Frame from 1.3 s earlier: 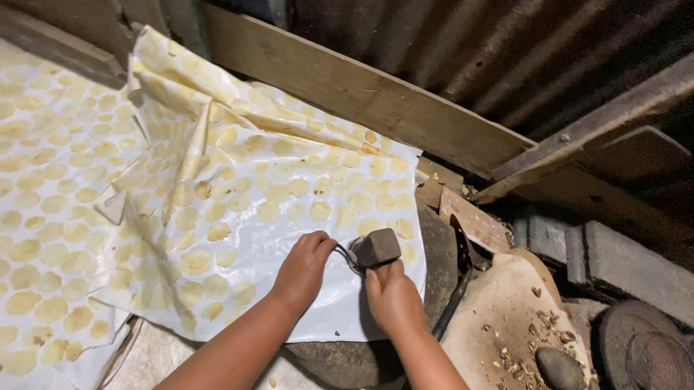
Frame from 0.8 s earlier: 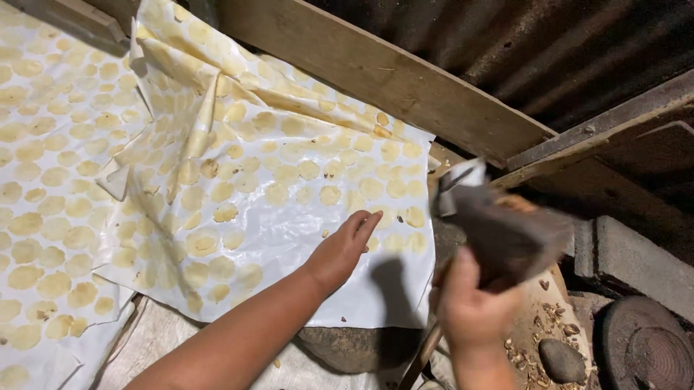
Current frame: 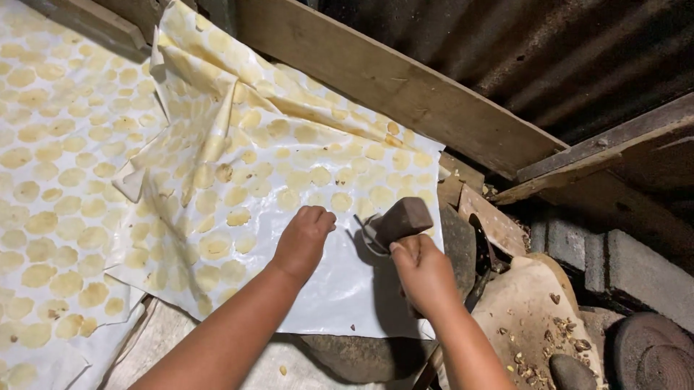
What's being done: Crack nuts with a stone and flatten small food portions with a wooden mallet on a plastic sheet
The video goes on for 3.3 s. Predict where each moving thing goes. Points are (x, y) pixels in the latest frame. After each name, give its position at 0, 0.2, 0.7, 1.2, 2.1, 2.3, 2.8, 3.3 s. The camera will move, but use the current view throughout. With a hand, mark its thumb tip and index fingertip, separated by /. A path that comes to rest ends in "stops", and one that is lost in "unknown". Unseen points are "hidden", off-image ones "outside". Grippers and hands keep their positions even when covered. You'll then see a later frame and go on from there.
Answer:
dark square-headed mallet: (399, 224) (462, 201) (393, 221) (366, 235) (348, 211) (345, 207) (409, 190) (354, 216)
left hand: (330, 229)/(335, 222) (356, 236)/(356, 231) (323, 237)/(325, 231) (308, 253)/(305, 240) (310, 234)/(309, 212) (297, 253)/(302, 240) (323, 228)/(330, 199) (291, 264)/(296, 248)
right hand: (399, 250)/(406, 253) (434, 232)/(440, 228) (391, 245)/(399, 256) (363, 263)/(384, 254) (353, 241)/(370, 236) (345, 242)/(367, 239) (385, 224)/(389, 218) (351, 244)/(364, 250)

